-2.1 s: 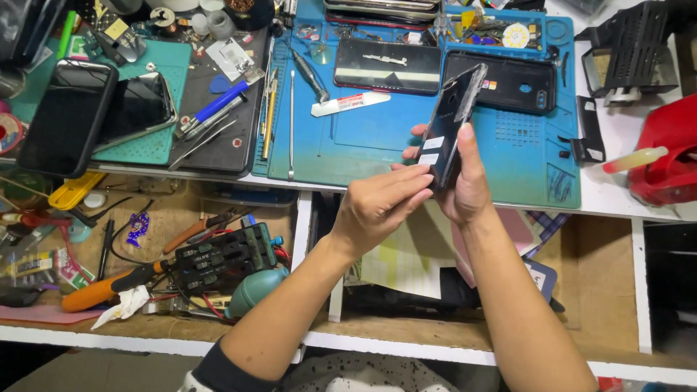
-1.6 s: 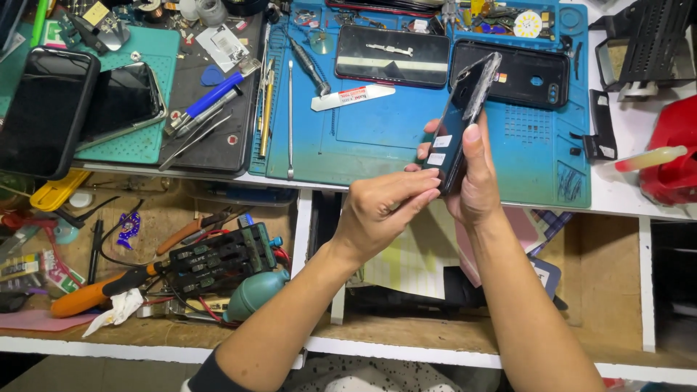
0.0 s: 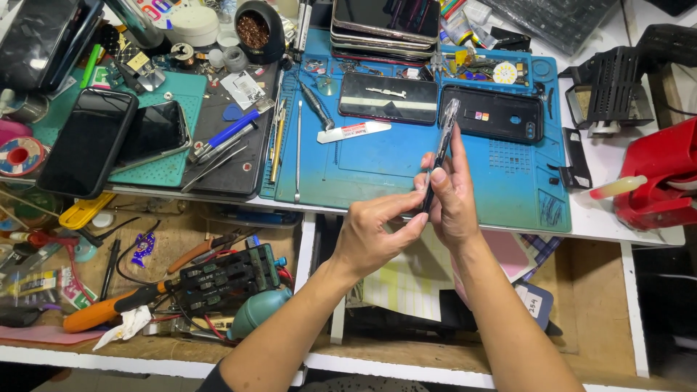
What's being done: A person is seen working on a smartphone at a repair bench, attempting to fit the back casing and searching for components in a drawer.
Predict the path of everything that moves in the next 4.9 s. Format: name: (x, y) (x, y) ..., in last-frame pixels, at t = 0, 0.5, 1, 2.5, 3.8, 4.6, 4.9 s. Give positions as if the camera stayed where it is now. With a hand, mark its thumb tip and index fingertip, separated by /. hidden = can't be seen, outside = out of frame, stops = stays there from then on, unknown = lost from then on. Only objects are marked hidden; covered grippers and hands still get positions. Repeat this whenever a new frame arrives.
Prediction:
black smartphone with white stickers: (440, 156) (441, 156) (443, 159) (445, 161) (441, 160) (416, 154) (417, 153)
left hand: (425, 216)/(427, 196) (428, 217)/(428, 195) (433, 223)/(434, 198) (435, 225)/(433, 199) (432, 222)/(423, 179) (410, 215)/(398, 156) (412, 211)/(404, 159)
right hand: (437, 168)/(457, 129) (441, 168)/(455, 129) (445, 168)/(453, 128) (447, 167)/(452, 128) (443, 168)/(447, 133) (397, 187)/(433, 129) (397, 187)/(431, 132)

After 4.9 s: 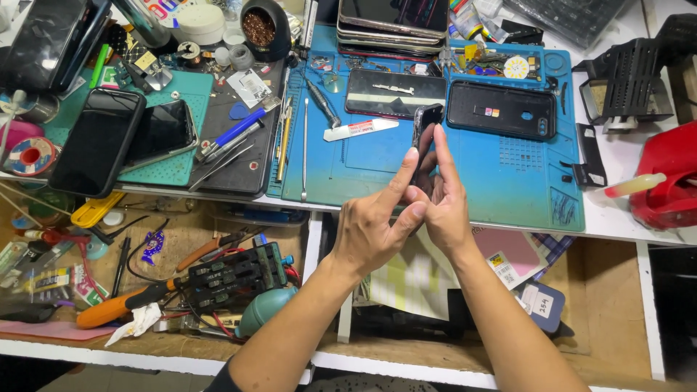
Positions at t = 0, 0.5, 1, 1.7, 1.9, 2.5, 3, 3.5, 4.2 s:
black smartphone with white stickers: (426, 150) (427, 149) (455, 155) (552, 153) (548, 156) (474, 142) (395, 164) (395, 167) (415, 183)
left hand: (420, 209)/(413, 157) (425, 215)/(425, 167) (414, 201)/(422, 170) (263, 138)/(288, 162) (263, 139)/(292, 151) (399, 177)/(398, 148) (385, 168)/(398, 166) (384, 167)/(399, 169) (402, 176)/(413, 179)
right hand: (405, 185)/(440, 129) (423, 180)/(448, 129) (464, 161)/(465, 125) (601, 154)/(542, 129) (596, 154)/(538, 133) (486, 144)/(514, 110) (406, 192)/(416, 145) (405, 193)/(412, 146) (434, 179)/(433, 197)

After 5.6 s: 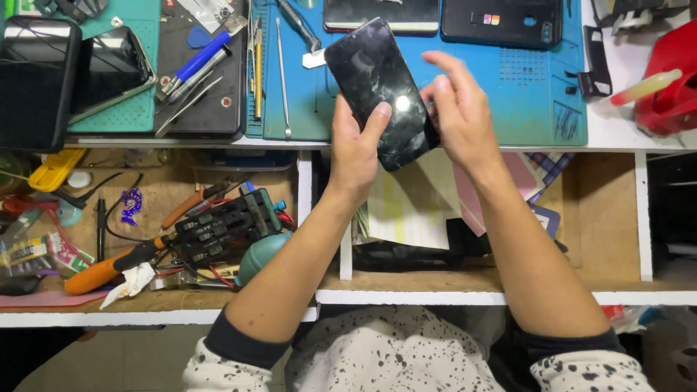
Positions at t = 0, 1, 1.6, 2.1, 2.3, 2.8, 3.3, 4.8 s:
black smartphone with white stickers: (381, 94) (353, 90) (355, 91) (353, 92) (355, 92) (354, 93) (354, 93) (370, 112)
yellow and white paper sheet: (412, 205) (442, 177) (462, 188) (455, 188) (455, 188) (466, 189) (459, 180) hidden
black zippered pouch: (419, 256) (419, 256) (419, 256) (419, 256) (419, 256) (419, 256) (419, 256) (428, 204)
bunch of banknotes: (360, 223) (360, 223) (360, 223) (374, 236) (365, 227) (374, 180) (379, 181) hidden
left hand: (384, 106)/(375, 84) (358, 98)/(343, 74) (359, 98)/(342, 72) (359, 96)/(343, 74) (359, 96)/(345, 75) (359, 96)/(345, 77) (358, 95)/(343, 74) (356, 93)/(332, 64)
right hand: (440, 81)/(424, 68) (440, 215)/(399, 204) (447, 248)/(419, 216) (388, 237)/(390, 231) (375, 231)/(372, 227) (376, 174)/(380, 173) (401, 219)/(400, 202) (470, 179)/(473, 182)

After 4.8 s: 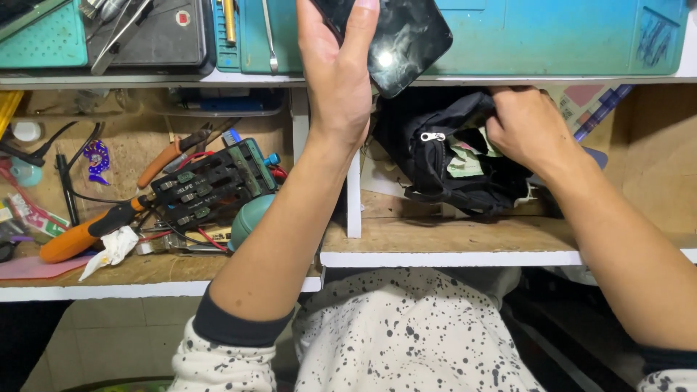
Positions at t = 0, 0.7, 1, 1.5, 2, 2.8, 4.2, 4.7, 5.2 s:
black smartphone with white stickers: (387, 27) (390, 18) outside outside outside (471, 19) outside outside outside
black zippered pouch: (452, 152) (458, 151) (437, 176) (428, 196) stops
left hand: outside outside outside outside (408, 15)/outside (478, 80)/outside (506, 94)/(525, 55) (480, 81)/(488, 57) (468, 80)/(475, 64)
right hand: (506, 120)/(509, 123) (506, 119)/(507, 126) (456, 194)/(423, 138) (462, 169)/(475, 169) (433, 29)/outside (488, 54)/(426, 6) outside outside (498, 18)/outside

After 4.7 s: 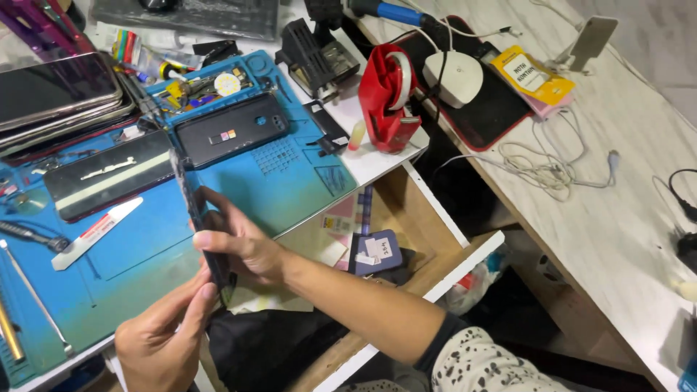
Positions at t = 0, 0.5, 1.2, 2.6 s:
black smartphone with white stickers: (203, 223) (193, 219) (186, 227) (184, 235)
left hand: (209, 285)/(205, 270) (209, 283)/(210, 270) (201, 284)/(202, 274) (122, 209)/(128, 170)
right hand: (199, 238)/(188, 189) (194, 251)/(193, 190) (198, 244)/(190, 192) (188, 258)/(187, 188)

